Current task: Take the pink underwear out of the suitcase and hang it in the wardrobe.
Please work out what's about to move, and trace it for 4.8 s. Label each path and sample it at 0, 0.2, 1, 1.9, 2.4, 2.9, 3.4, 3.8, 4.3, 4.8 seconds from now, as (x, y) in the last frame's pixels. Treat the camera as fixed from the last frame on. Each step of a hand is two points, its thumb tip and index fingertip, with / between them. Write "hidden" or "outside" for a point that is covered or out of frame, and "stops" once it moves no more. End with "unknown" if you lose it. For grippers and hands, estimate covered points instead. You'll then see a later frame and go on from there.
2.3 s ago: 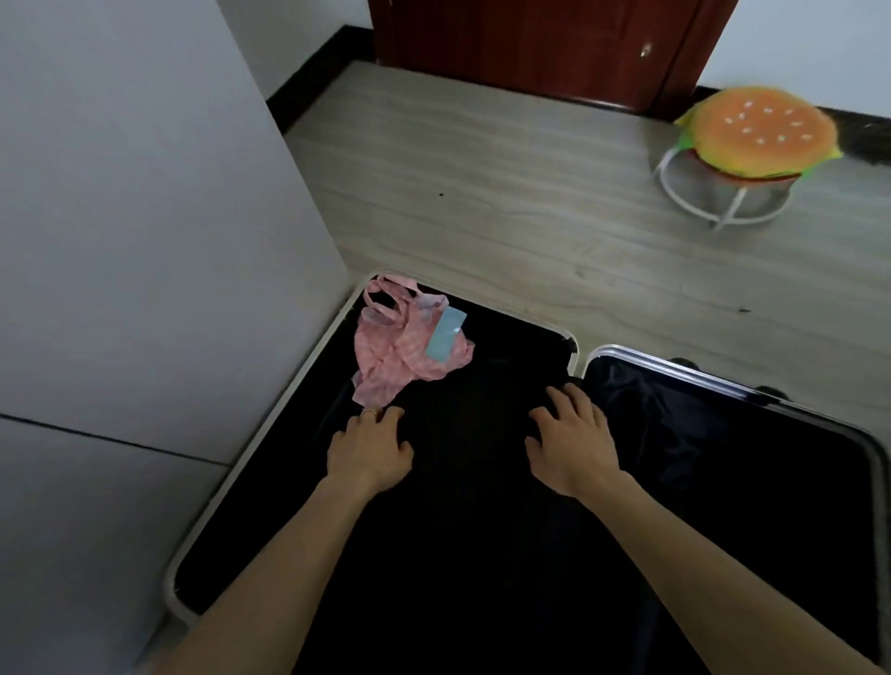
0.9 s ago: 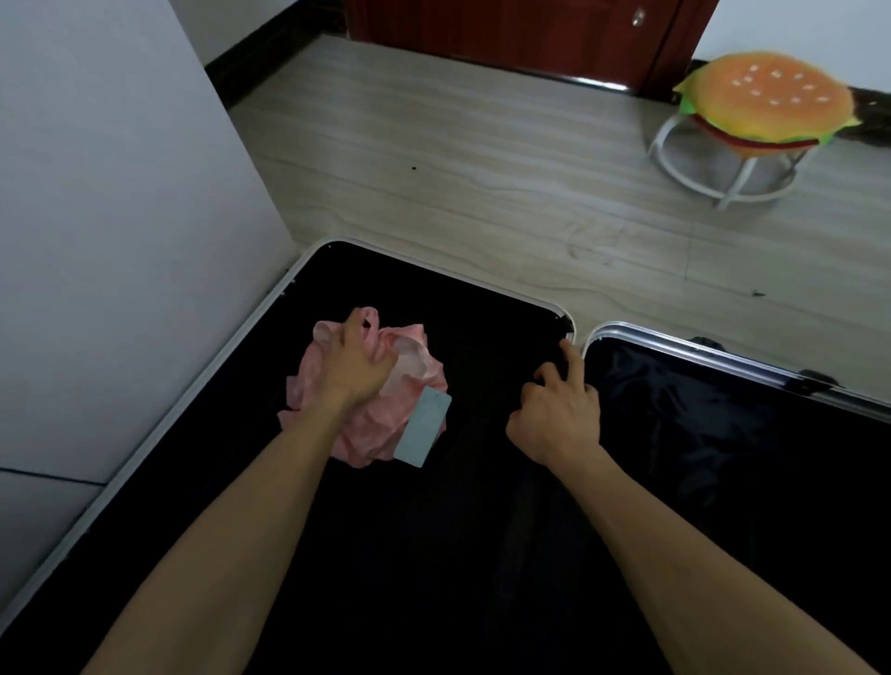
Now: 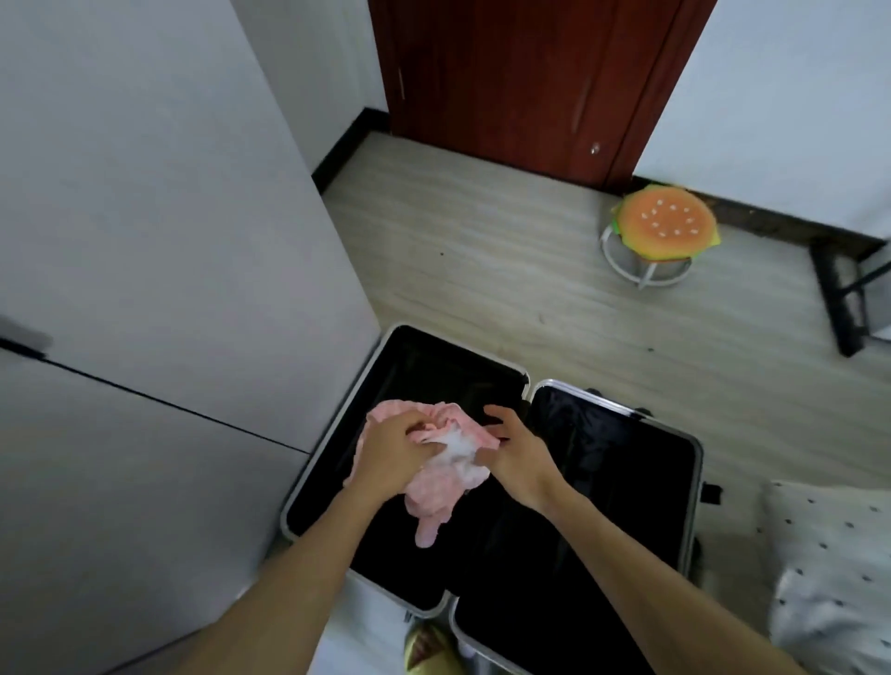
pink checked camisole underwear: (439, 466) (453, 497) hidden hidden hidden hidden hidden hidden hidden hidden
left hand: (443, 445)/(440, 438) (454, 458)/(445, 458) unknown

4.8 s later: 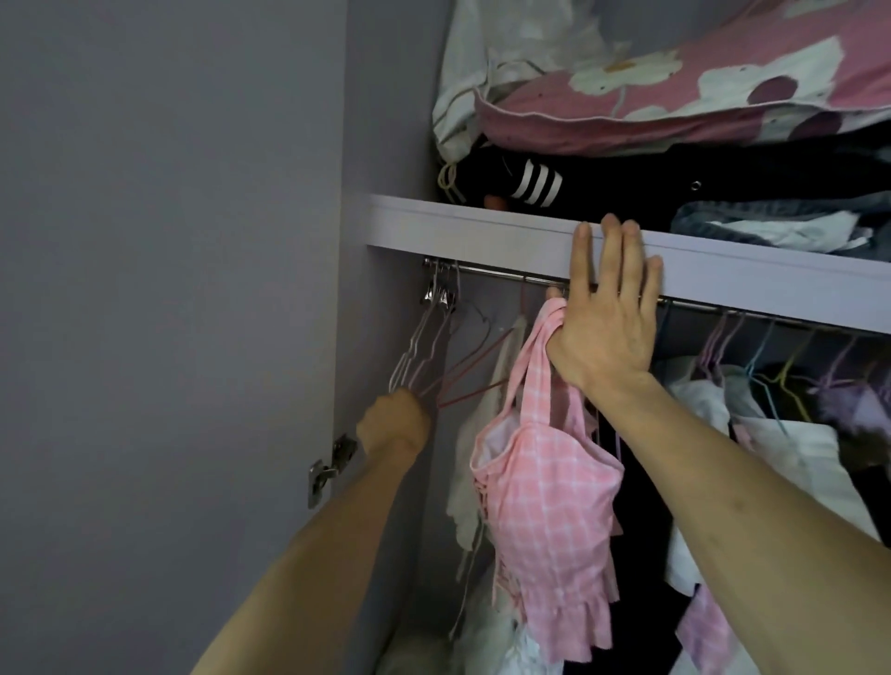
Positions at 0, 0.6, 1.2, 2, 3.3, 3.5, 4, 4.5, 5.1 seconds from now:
pink checked camisole underwear: (547, 508) (521, 477) hidden hidden hidden hidden hidden hidden hidden
pink wire hanger: (434, 359) (426, 335) outside hidden hidden hidden hidden outside outside
left hand: (409, 411)/(403, 413) (354, 385)/(346, 377) outside unknown
right hand: (558, 292)/(593, 230) (570, 317)/(565, 271) (351, 515)/(351, 630) outside unknown

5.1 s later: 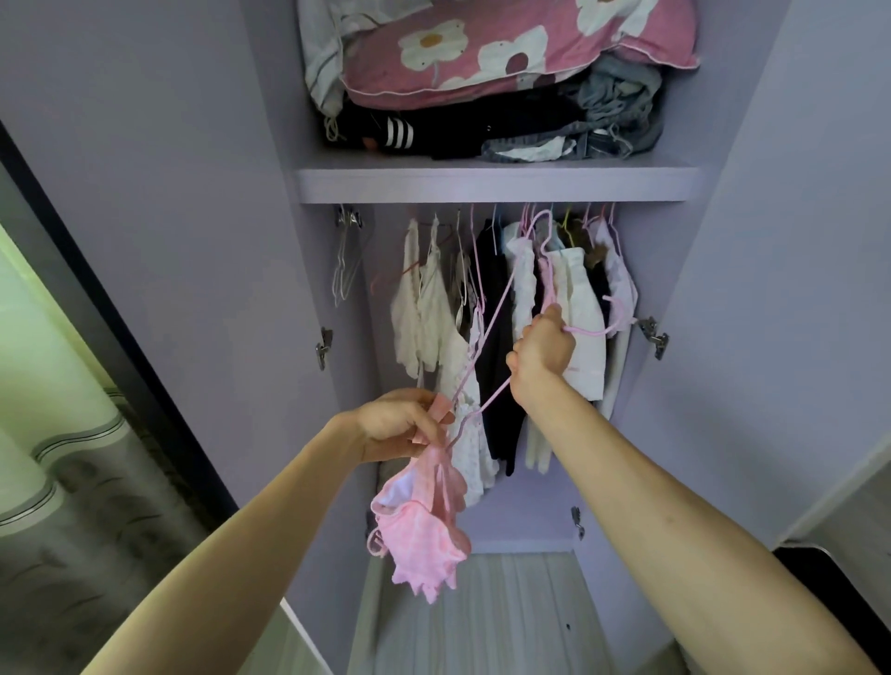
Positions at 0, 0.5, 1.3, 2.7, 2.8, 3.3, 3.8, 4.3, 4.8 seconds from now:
pink checked camisole underwear: (420, 522) (465, 538) (439, 475) (432, 490) (431, 493) (460, 460) (423, 397) (343, 378) (357, 356)
pink wire hanger: (508, 341) (455, 367) (460, 390) (457, 381) (451, 379) (430, 362) (404, 300) (347, 275) (358, 260)
left hand: (443, 450)/(450, 421) (448, 453)/(453, 423) (328, 405)/(343, 376) (419, 358)/(416, 369) (412, 352)/(408, 362) (387, 334)/(393, 335) (320, 306)/(320, 263) (301, 315)/(299, 274) (302, 316)/(300, 275)
right hand: (550, 312)/(533, 332) (468, 334)/(456, 353) (481, 355)/(481, 389) (533, 383)/(536, 385) (548, 395)/(552, 408) (508, 393)/(499, 391) (423, 353)/(420, 356) (347, 307)/(350, 309) (345, 270)/(355, 270)

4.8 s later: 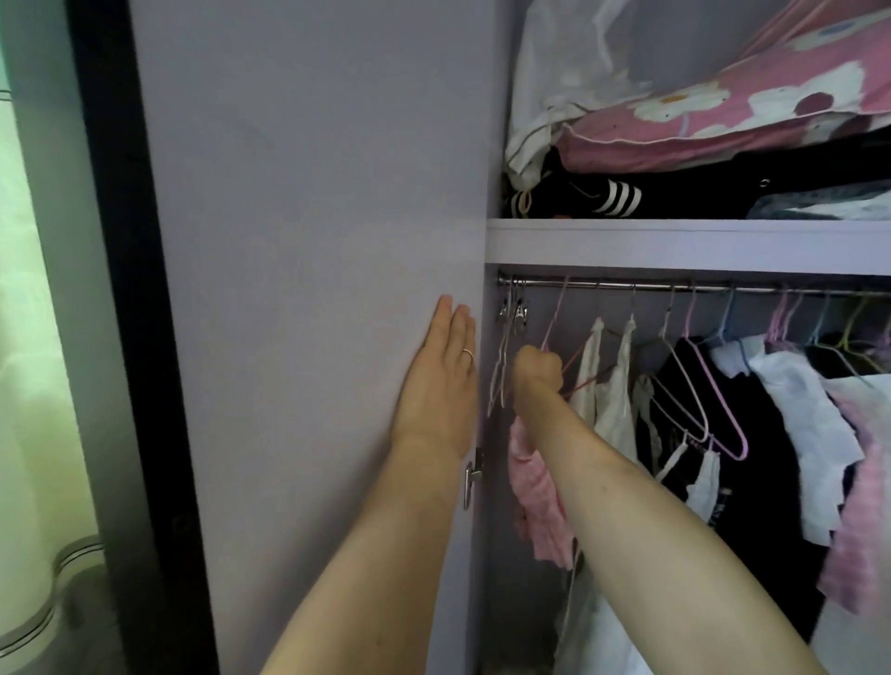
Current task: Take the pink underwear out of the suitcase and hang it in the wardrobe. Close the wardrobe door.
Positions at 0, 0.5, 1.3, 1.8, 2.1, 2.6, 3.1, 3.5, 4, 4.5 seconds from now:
pink checked camisole underwear: (537, 494) (524, 475) (547, 421) (547, 421) (547, 421) (547, 421) (547, 421) hidden hidden hidden
pink wire hanger: (546, 345) (539, 346) (550, 322) (550, 322) (550, 322) (550, 322) hidden hidden hidden hidden
wardrobe door with long black handle: (313, 334) (313, 334) (313, 334) (313, 334) (313, 334) (377, 317) (400, 260) (507, 297) (651, 295) (623, 243)
left hand: (481, 401)/(490, 336) (480, 403)/(489, 338) (474, 404)/(486, 336) (550, 444)/(543, 393) (578, 478)/(564, 422) (171, 566)/(187, 407) (120, 628)/(191, 500) outside/(432, 662) outside (786, 353)/(842, 206)
right hand: (527, 356)/(533, 362) (525, 371)/(518, 374) (563, 420)/(592, 416) (728, 447)/(697, 413) (870, 444)/(804, 404) (801, 405)/(710, 347) (24, 282)/(324, 163) (434, 381)/(457, 237) outside outside

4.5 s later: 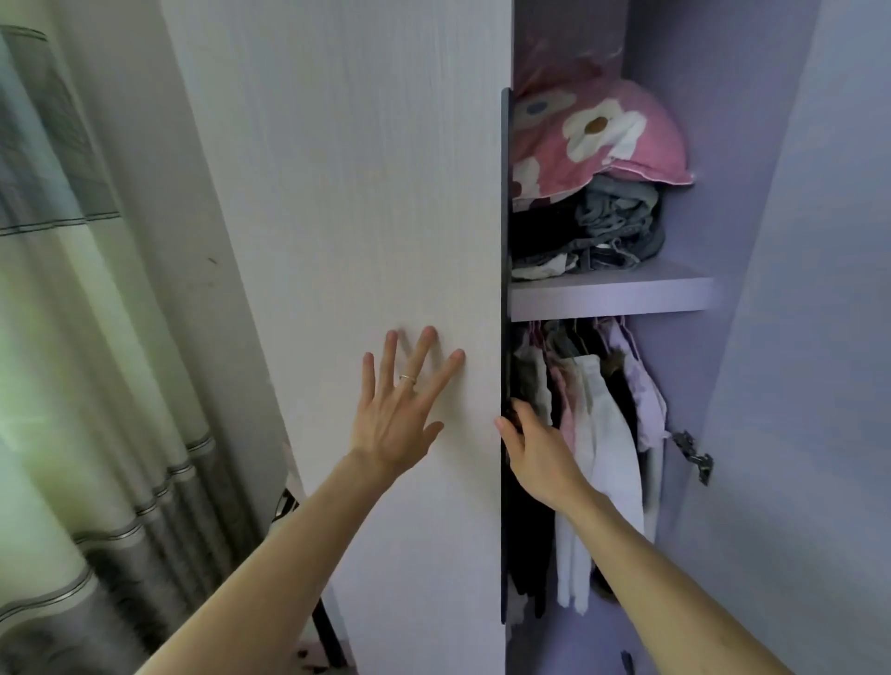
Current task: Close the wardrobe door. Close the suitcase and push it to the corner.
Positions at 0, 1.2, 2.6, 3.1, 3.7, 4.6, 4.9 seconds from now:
wardrobe door with long black handle: (376, 334) (365, 302) (372, 326) stops
plain pale wardrobe door: (814, 376) (814, 376) outside (875, 337) (680, 255) (640, 273) (635, 297)
left hand: (438, 429)/(450, 351) (469, 407)/(471, 352) outside (737, 562)/(730, 564) (553, 436)/(516, 401) (514, 393)/(500, 405) (512, 439)/(501, 416)
right hand: (501, 420)/(506, 402) (547, 406)/(548, 380) outside (762, 471)/(780, 385) (529, 357)/(584, 290) (508, 332)/(550, 276) (569, 364)/(580, 311)

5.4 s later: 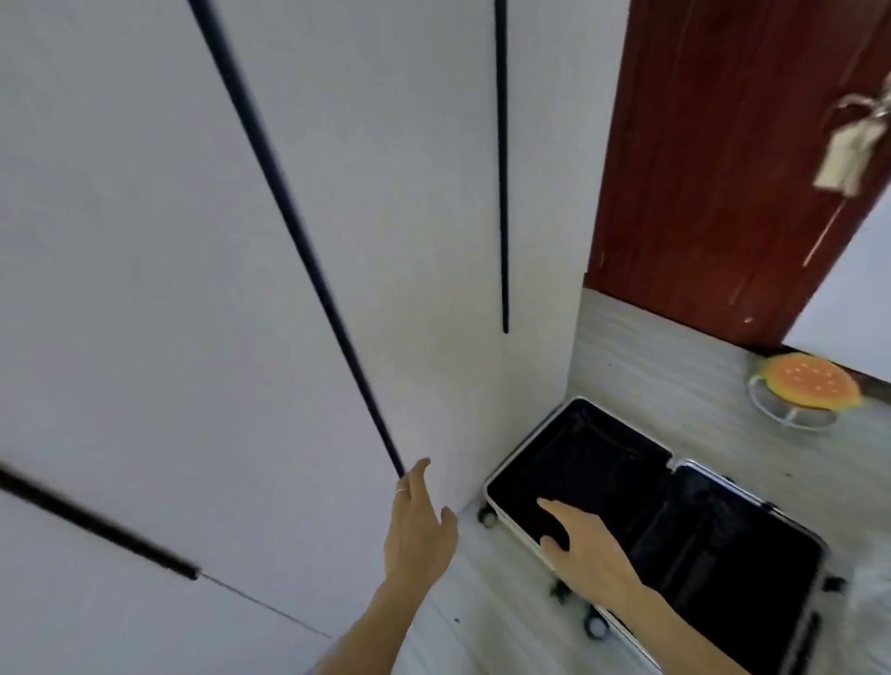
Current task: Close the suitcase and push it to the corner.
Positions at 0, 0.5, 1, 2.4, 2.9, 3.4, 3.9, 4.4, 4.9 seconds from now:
white hard-shell suitcase with black lining: (661, 522) (661, 522) (661, 522) (633, 525) (636, 509) (668, 521) (671, 544) (666, 532) (660, 531)
left hand: (443, 505)/(425, 454) (620, 555)/(616, 517) (608, 539)/(606, 517) (531, 499)/(518, 486) (573, 483)/(570, 469) (599, 531)/(592, 512) (659, 511)/(650, 486) (655, 584)/(663, 538) (642, 592)/(656, 555)
right hand: (546, 539)/(540, 505) (730, 610)/(731, 587) (713, 593)/(723, 583) (588, 590)/(594, 572) (665, 509)/(669, 508) (682, 493)/(686, 492) (705, 539)/(709, 534) (682, 577)/(679, 576) (679, 578)/(670, 585)

